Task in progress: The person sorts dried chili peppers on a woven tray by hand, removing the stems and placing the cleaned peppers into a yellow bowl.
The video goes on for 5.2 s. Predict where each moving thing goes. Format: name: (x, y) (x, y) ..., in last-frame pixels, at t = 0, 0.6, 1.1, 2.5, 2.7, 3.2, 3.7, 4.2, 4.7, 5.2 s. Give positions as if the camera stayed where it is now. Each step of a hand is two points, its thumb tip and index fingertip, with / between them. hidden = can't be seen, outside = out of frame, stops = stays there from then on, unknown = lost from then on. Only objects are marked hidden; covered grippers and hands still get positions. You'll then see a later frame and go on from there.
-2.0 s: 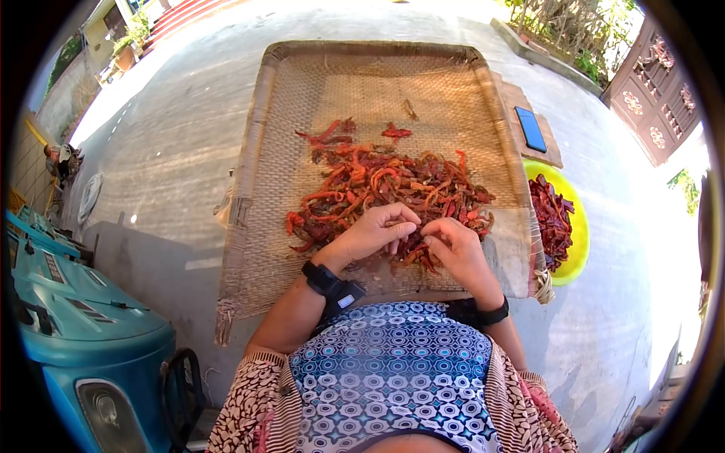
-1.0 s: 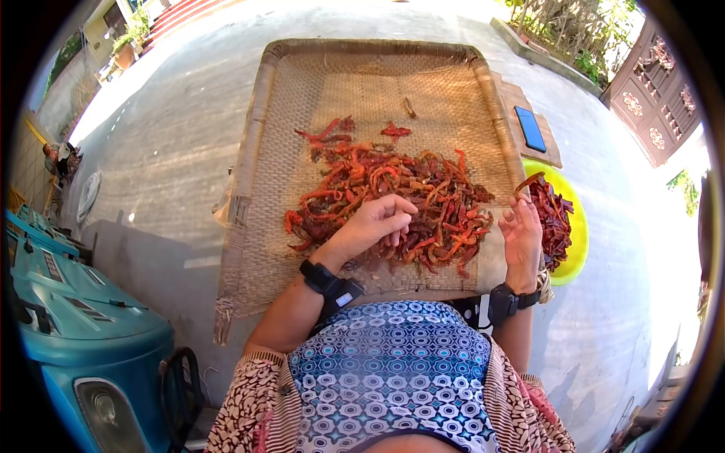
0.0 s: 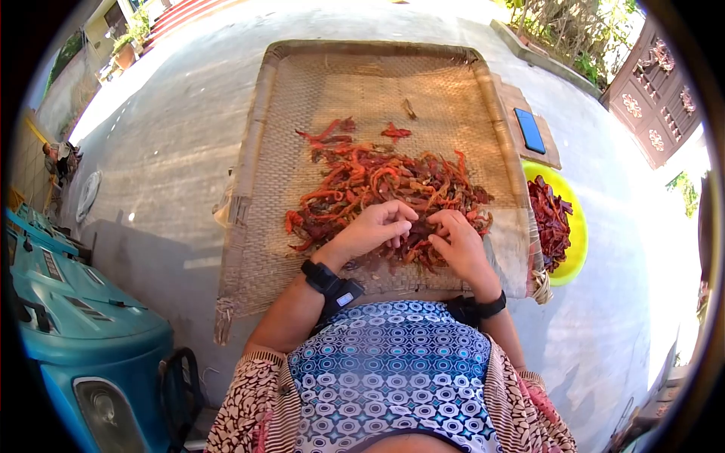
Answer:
dark red dried chili: (427, 226) (425, 222) (421, 224) (424, 219) (453, 211) hidden hidden hidden hidden hidden
left hand: (408, 223)/(415, 220) (410, 224)/(416, 221) (410, 224)/(409, 229) (407, 216)/(409, 215) (407, 218)/(410, 217) (408, 221)/(410, 219) (407, 221)/(409, 219) (408, 223)/(409, 221) (411, 226)/(416, 222) (411, 226)/(405, 231)
right hand: (432, 241)/(433, 220) (441, 223)/(441, 217) (433, 229)/(435, 219) (444, 222)/(437, 219) (465, 212)/(458, 206) (538, 196)/(532, 187) (476, 208)/(471, 197) (428, 247)/(425, 235) (421, 237)/(421, 225) (417, 242)/(419, 231)

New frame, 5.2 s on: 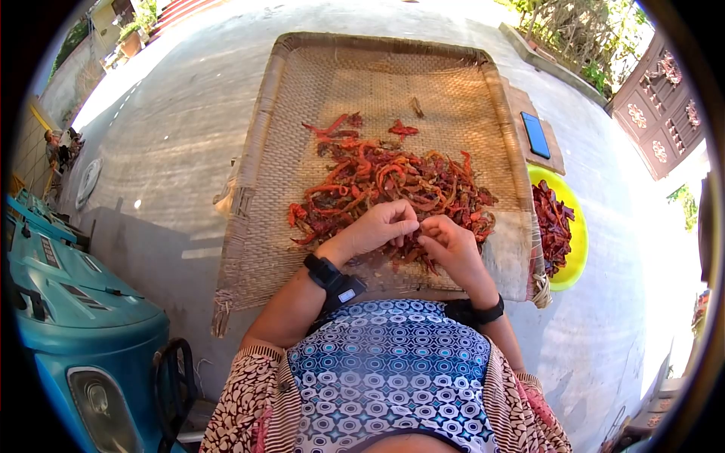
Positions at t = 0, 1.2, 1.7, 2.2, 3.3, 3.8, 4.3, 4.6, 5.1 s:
long thin dried chili: (418, 230) (418, 207) (417, 211) (423, 209) (504, 179) hidden hidden hidden hidden
left hand: (416, 224)/(410, 229) (396, 192)/(393, 202) (397, 194)/(395, 204) (399, 197)/(399, 204) (400, 202)/(401, 202) stops
right hand: (422, 240)/(424, 229) (439, 227)/(438, 213) (438, 231)/(434, 226) (447, 224)/(442, 217) (509, 198)/(506, 192) (541, 204)/(535, 196) (451, 245)/(453, 232) (448, 245)/(451, 230) (450, 243)/(448, 224)

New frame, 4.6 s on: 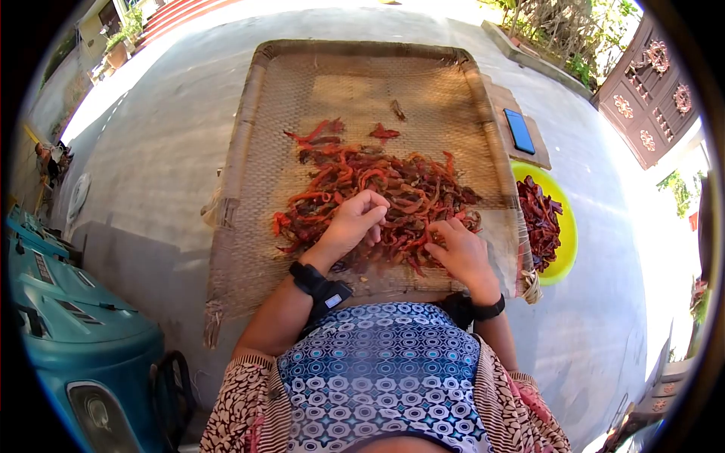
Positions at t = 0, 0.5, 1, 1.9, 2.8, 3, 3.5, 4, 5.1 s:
small bunch of dried chilies: (318, 137) (318, 137) (318, 137) (318, 137) (322, 132) (328, 131) (333, 158) hidden hidden
pile of dried red chilies: (391, 202) (391, 202) (391, 202) (391, 202) (391, 202) (391, 202) (391, 202) (408, 212) (373, 226)
left hand: (383, 208)/(386, 207) (384, 209)/(386, 208) (394, 217)/(399, 211) (383, 206)/(389, 204) (322, 138)/(309, 117) (336, 139)/(323, 119) (352, 154)/(347, 157) (391, 196)/(389, 183) (388, 213)/(389, 190)
right hand: (432, 247)/(435, 231) (434, 245)/(432, 226) (456, 215)/(447, 212) (449, 214)/(446, 215) (500, 215)/(511, 201) (494, 222)/(504, 207) (492, 222)/(502, 208) (452, 178)/(456, 159) (394, 167)/(390, 161)

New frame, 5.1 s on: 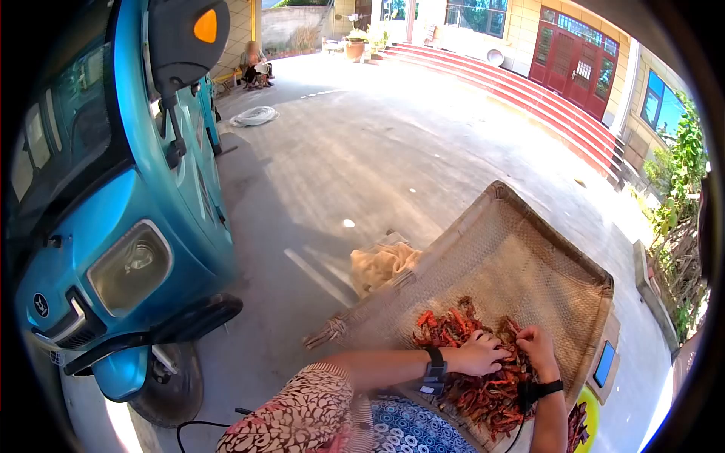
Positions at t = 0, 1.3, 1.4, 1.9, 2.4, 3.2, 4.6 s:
pile of dried red chilies: (481, 370) (500, 364) stops
left hand: (496, 369)/(507, 354) (504, 379)/(502, 373) (506, 377)/(502, 372) (500, 372)/(502, 365) (488, 384)/(494, 379) (504, 359)/(506, 352) (506, 342)/(508, 334)
right hand: (520, 342)/(521, 336) (557, 398)/(555, 391) (536, 394)/(537, 386) (522, 392)/(512, 399) (584, 429)/(584, 417) (530, 394)/(519, 397) (572, 402)/(560, 397)

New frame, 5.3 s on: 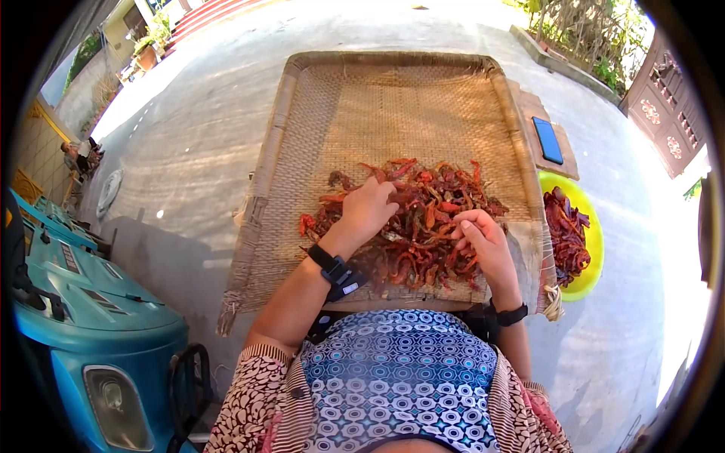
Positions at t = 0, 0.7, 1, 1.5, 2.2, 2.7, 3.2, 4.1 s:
red dried chili: hidden hidden hidden hidden (430, 247) (561, 205) hidden hidden
left hand: (394, 205)/(390, 195) (410, 215)/(412, 209) (412, 225)/(416, 217) (386, 242)/(394, 228) (420, 249)/(427, 250) (398, 245)/(404, 228) (409, 237)/(410, 224) (357, 202)/(356, 191)
right hand: (466, 222)/(458, 220) (432, 227)/(427, 233) (426, 236)/(421, 250) (569, 218)/(557, 209) (439, 249)/(435, 266) (565, 221)/(548, 214) (483, 228)/(475, 226) (504, 216)/(488, 219)

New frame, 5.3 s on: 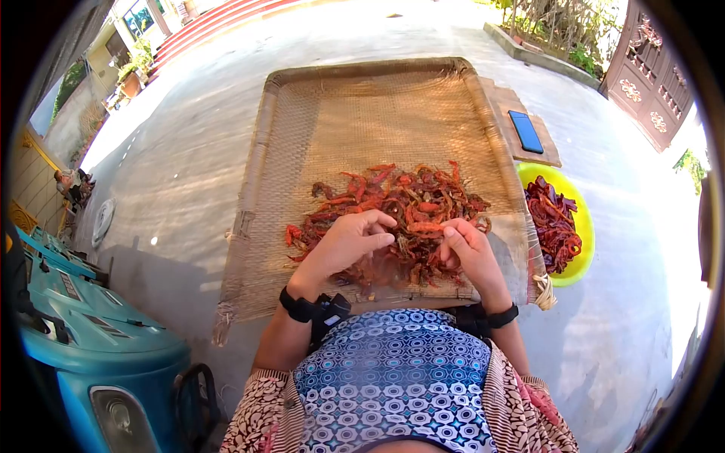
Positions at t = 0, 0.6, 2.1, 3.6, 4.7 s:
left hand: (392, 239)/(392, 231) (338, 208)/(337, 202) (368, 222)/(369, 221) (375, 203)/(369, 200) (393, 215)/(393, 213)
right hand: (450, 227)/(441, 231) (522, 213)/(506, 206) (495, 212)/(485, 210) (469, 221)/(461, 220) (413, 253)/(406, 236)

